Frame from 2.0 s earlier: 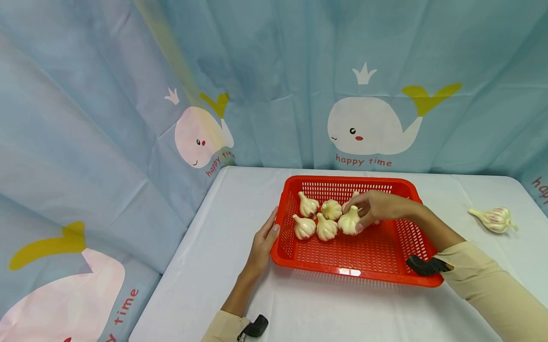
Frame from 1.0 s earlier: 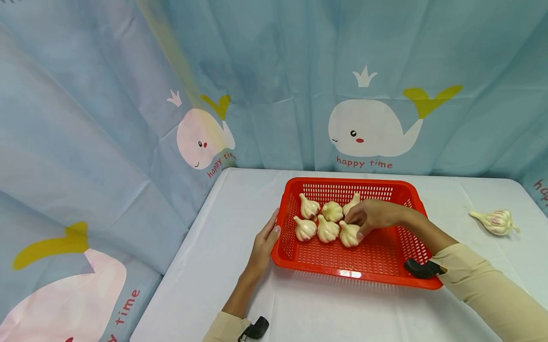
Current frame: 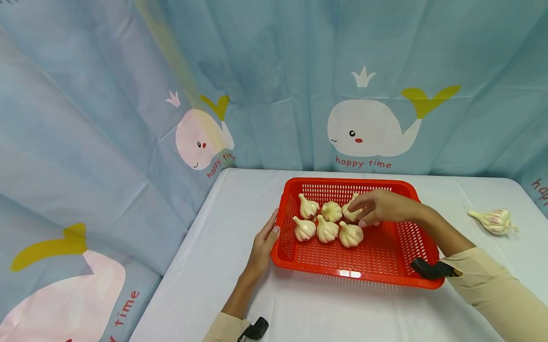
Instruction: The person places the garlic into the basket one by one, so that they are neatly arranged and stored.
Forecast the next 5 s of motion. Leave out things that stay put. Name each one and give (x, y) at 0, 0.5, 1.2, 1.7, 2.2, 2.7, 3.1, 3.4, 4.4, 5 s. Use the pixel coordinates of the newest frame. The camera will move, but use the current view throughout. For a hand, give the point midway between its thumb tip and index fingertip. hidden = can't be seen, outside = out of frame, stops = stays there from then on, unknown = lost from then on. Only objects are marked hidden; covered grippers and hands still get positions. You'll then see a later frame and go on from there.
right hand: (349, 219) (359, 203) (395, 197) (425, 200) (451, 204) (478, 203) (493, 202) (498, 205) (493, 215) (492, 211)

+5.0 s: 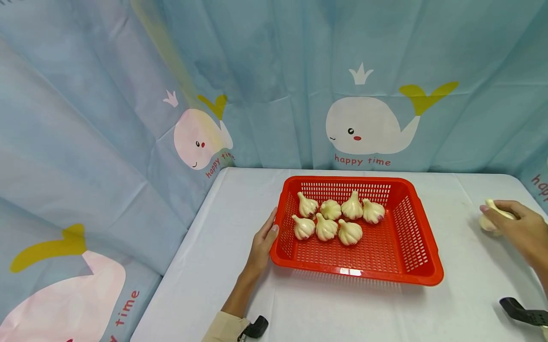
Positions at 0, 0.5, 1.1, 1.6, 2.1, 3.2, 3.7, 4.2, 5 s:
white garlic bulb: (493, 219) (483, 214) (468, 207) (459, 198) (444, 193) (398, 179) (387, 180) (379, 187) (375, 211)
right hand: (492, 207) (487, 201) (472, 195) (464, 184) (447, 180) (403, 167) (389, 169) (377, 175) (372, 201)

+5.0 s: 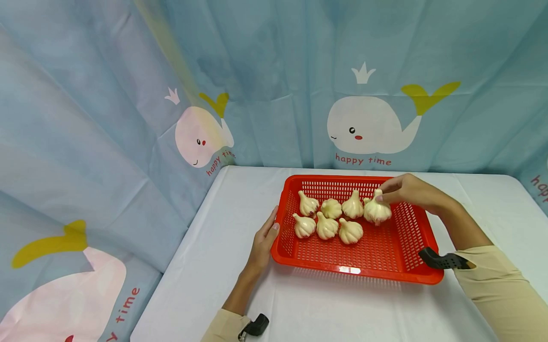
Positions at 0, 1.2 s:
white garlic bulb: (377, 210) (379, 229)
right hand: (373, 200) (371, 221)

